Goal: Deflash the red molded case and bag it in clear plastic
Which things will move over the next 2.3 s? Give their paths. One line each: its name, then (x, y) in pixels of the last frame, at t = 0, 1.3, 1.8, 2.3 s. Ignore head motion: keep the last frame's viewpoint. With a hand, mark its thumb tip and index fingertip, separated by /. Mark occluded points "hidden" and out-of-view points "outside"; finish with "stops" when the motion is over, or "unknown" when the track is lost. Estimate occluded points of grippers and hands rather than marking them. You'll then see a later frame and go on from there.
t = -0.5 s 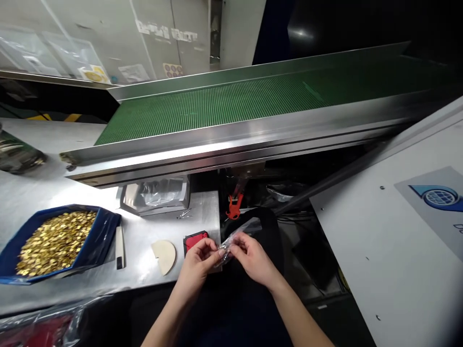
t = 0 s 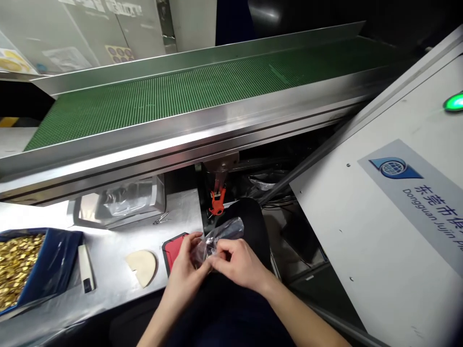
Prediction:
red molded case with black trim: (174, 252) (213, 227) (211, 281) (216, 265)
small clear plastic bag: (220, 239) (186, 295) (205, 257) (211, 249)
left hand: (210, 256)/(202, 237) (166, 297)/(155, 327) (190, 266)/(183, 289) (196, 276)/(197, 271)
right hand: (215, 259)/(228, 263) (216, 235)/(216, 234) (226, 297)/(226, 297) (224, 278)/(224, 283)

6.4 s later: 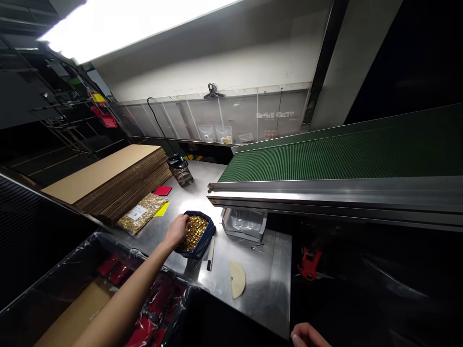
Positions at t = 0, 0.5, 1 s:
left hand: (194, 222)/(191, 223) (199, 218)/(195, 219) (239, 256)/(237, 258)

